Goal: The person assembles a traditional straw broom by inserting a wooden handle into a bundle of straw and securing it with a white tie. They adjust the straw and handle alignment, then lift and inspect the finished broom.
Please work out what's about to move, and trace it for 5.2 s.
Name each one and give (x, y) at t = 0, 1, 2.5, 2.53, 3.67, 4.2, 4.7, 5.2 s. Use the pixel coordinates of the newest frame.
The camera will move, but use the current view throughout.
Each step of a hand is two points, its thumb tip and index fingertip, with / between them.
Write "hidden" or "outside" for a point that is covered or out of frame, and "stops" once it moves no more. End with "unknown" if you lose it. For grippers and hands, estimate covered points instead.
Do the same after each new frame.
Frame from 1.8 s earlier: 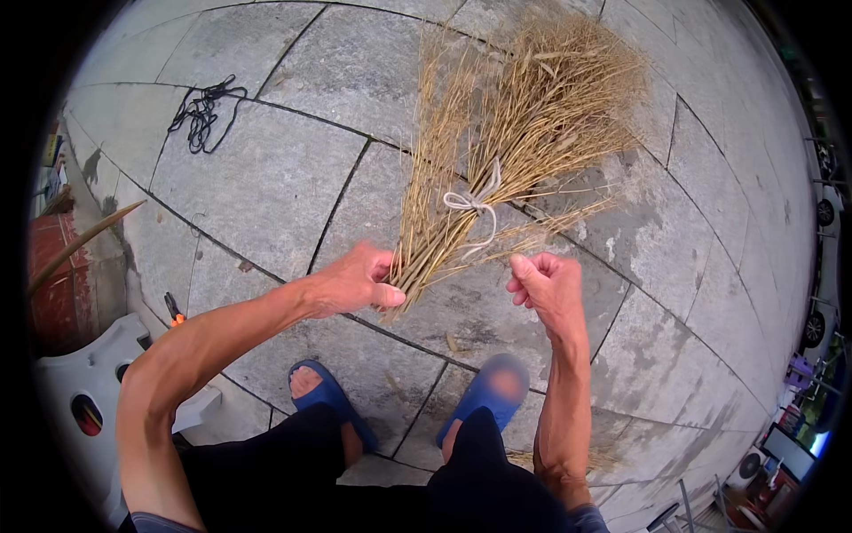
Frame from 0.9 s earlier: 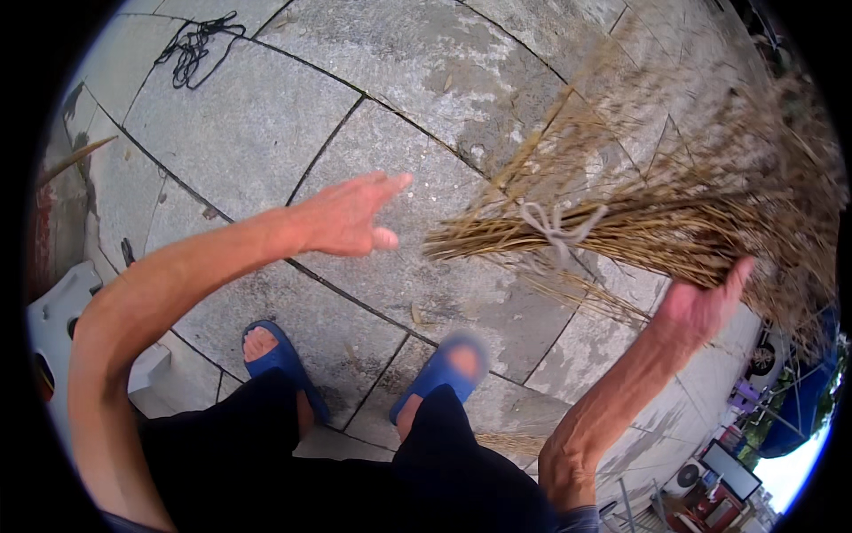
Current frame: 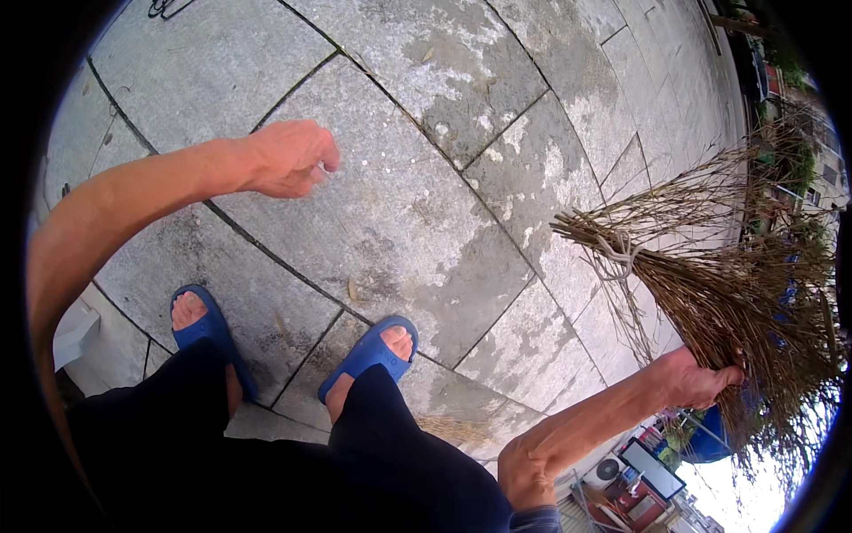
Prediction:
straw bundle tied with white cord: (706, 296) (654, 281) (485, 193) (480, 191) (482, 201) (487, 212) (537, 247) (573, 296)
left hand: (310, 177)/(323, 167) (304, 171)/(309, 171) (318, 192)/(327, 175) (320, 192)/(326, 179) (78, 237)/(73, 233) unknown
right hand: (744, 367)/(741, 345) (685, 339)/(692, 328) (532, 253)/(556, 240) (523, 248)/(547, 228) (465, 229)/(459, 208) (472, 247)/(466, 217) (512, 258)/(524, 251) (557, 300)/(567, 290)

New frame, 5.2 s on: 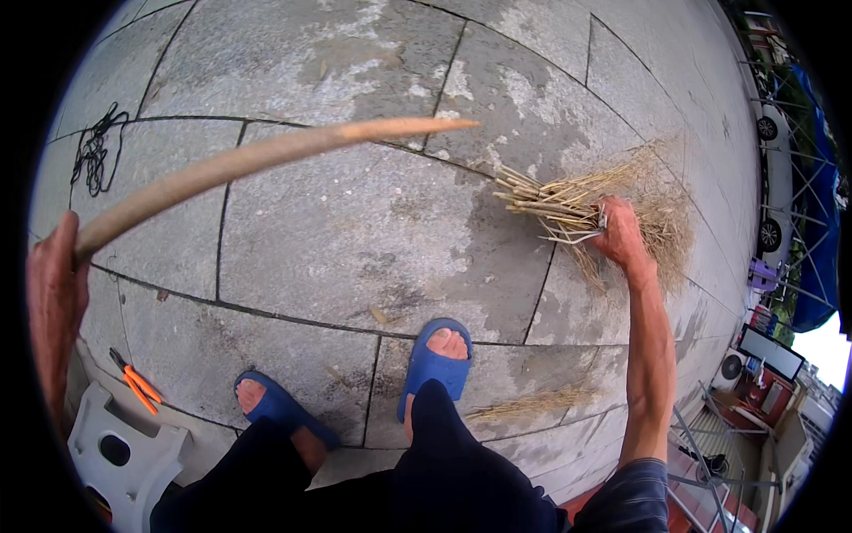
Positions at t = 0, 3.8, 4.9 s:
straw bundle tied with white cord: (602, 213) (609, 241) (553, 215)
pointed wooden handle: (160, 197) hidden (296, 286)
right hand: (587, 225)/(593, 209) (591, 266)/(594, 243) (526, 239)/(538, 200)

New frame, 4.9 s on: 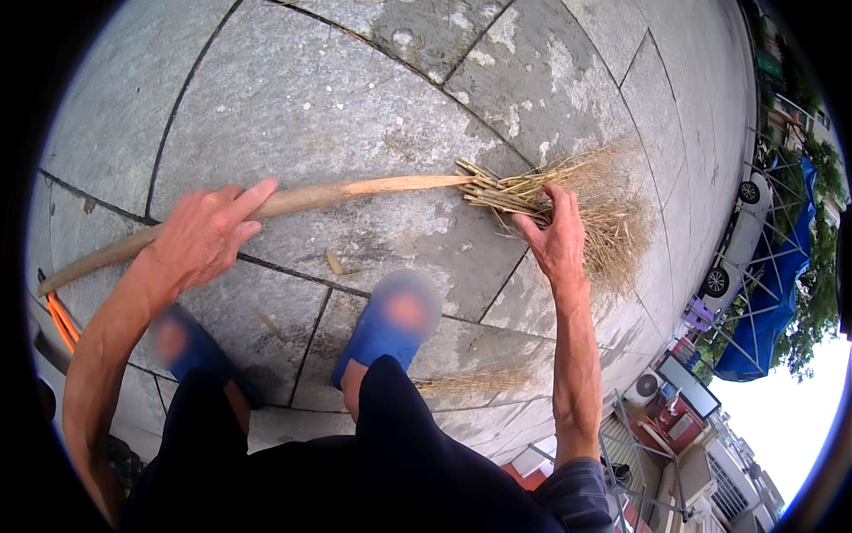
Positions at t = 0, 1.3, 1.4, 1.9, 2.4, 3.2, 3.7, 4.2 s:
straw bundle tied with white cord: (559, 203) (572, 201) (573, 202) (575, 226) (567, 238) (555, 256) stops
pointed wooden handle: (246, 209) (231, 241) (218, 250) (209, 271) (204, 270) (177, 227) (190, 212) (202, 248)
left hand: (246, 227)/(270, 181) (165, 299)/(164, 223) (158, 312)/(156, 226) (130, 333)/(133, 249) (125, 330)/(130, 239) (115, 269)/(142, 182) (135, 256)/(132, 230) (186, 295)/(179, 241)
right hand: (521, 218)/(548, 182) (588, 203)/(593, 178) (590, 211)/(597, 183) (588, 237)/(605, 203) (578, 251)/(595, 214) (557, 272)/(572, 232) (548, 267)/(559, 224) (531, 266)/(543, 225)

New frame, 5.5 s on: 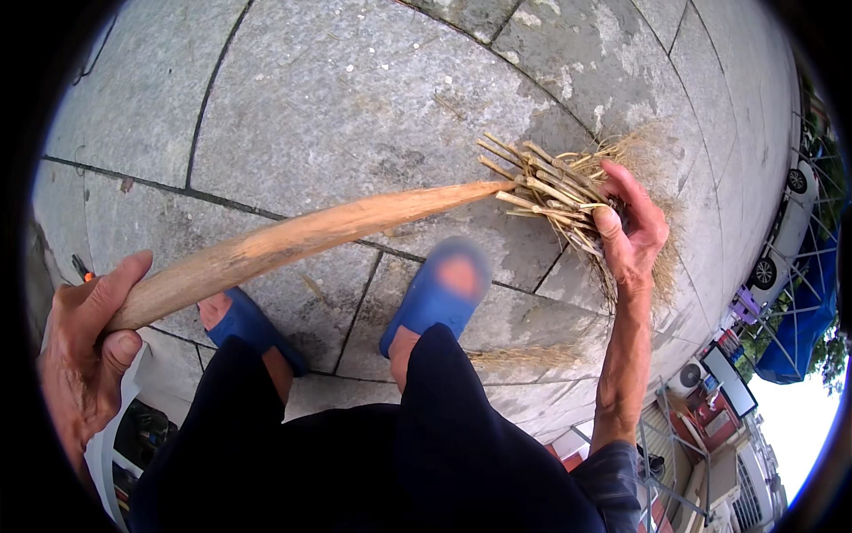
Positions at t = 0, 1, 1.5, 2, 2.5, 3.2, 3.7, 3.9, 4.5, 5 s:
straw bundle tied with white cord: (583, 200) (588, 208) (588, 210) (580, 210) (587, 221) (607, 211) (621, 193) (608, 199) (688, 160) (737, 206)
pointed wooden handle: (206, 272) (210, 232) (220, 255) (251, 244) (286, 251) (309, 294) (321, 337) (323, 330) (549, 312) (572, 370)
left hand: (134, 336)/(125, 257) (146, 265)/(156, 193) (192, 298)/(186, 220) (253, 270)/(258, 256) (272, 273)/(273, 268) (307, 317)/(312, 293) (310, 358)/(316, 330) (314, 358)/(324, 317) (494, 424)/(513, 245) (380, 468)/(490, 324)
right hand: (596, 207)/(612, 166) (585, 213)/(601, 171) (570, 219)/(585, 176) (557, 224)/(572, 179) (552, 297)/(526, 266) (642, 239)/(618, 205) (649, 217)/(612, 199) (653, 200)/(630, 180) (724, 174)/(718, 154) (738, 226)/(733, 209)

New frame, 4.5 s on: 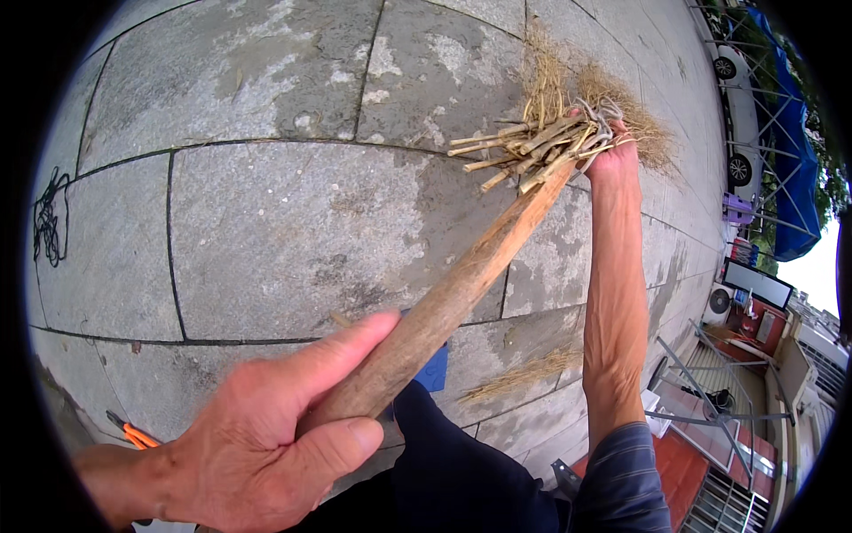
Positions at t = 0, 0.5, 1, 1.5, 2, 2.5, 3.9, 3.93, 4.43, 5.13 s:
straw bundle tied with white cord: (570, 127) (638, 136) (630, 142) (623, 147) (619, 149) (615, 165) (587, 164) (588, 163) (595, 152) (575, 143)
pointed wooden handle: (393, 362) (435, 394) (416, 391) (417, 381) (427, 382) (413, 379) (398, 371) (400, 371) (402, 392) (363, 381)
left hand: (360, 443)/(365, 324) (317, 482)/(356, 384) (321, 495)/(337, 389) (364, 482)/(390, 372) (368, 479)/(372, 376) (362, 460)/(384, 367) (367, 451)/(384, 362) (368, 453)/(386, 366) (370, 469)/(381, 377) (331, 455)/(339, 372)
right hand: (611, 116)/(594, 102) (651, 153)/(637, 141) (648, 162)/(635, 151) (643, 165)/(631, 155) (637, 157)/(626, 148) (630, 158)/(621, 150) (621, 161)/(617, 155) (622, 162)/(617, 156) (617, 151)/(613, 146) (612, 134)/(609, 129)

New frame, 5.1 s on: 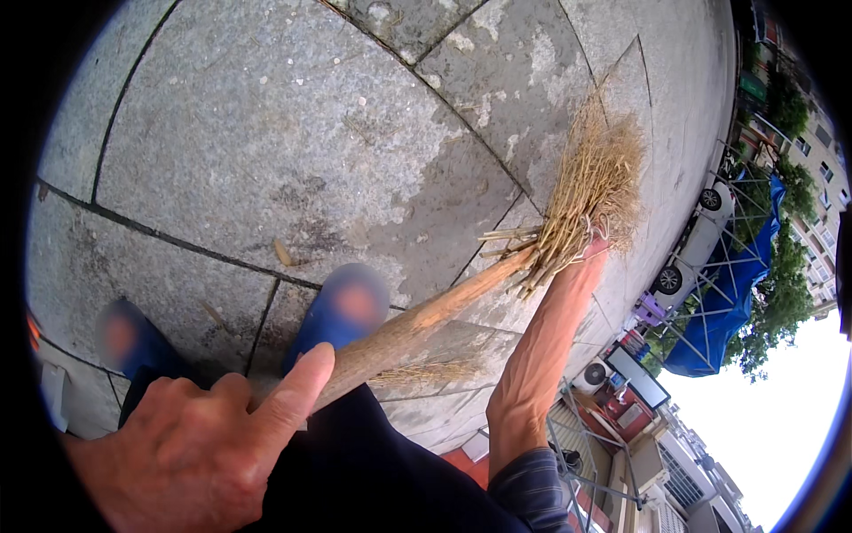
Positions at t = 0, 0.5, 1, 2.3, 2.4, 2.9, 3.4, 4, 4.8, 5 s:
straw bundle tied with white cord: (586, 200) (606, 205) (603, 202) (590, 208) (592, 208) (580, 210) (605, 220) (628, 214) (617, 215) (612, 213)
pointed wooden handle: (339, 370) (303, 427) (286, 388) (275, 353) (277, 356) (273, 386) (252, 380) (301, 407) stops
left hand: (270, 453)/(314, 351) (226, 459)/(270, 401) (204, 435)/(244, 364) (206, 395)/(243, 329) (211, 396)/(248, 334) (221, 426)/(243, 359) (197, 447)/(206, 378) (206, 461)/(213, 390) (225, 461)/(245, 376) (218, 463)/(235, 373)

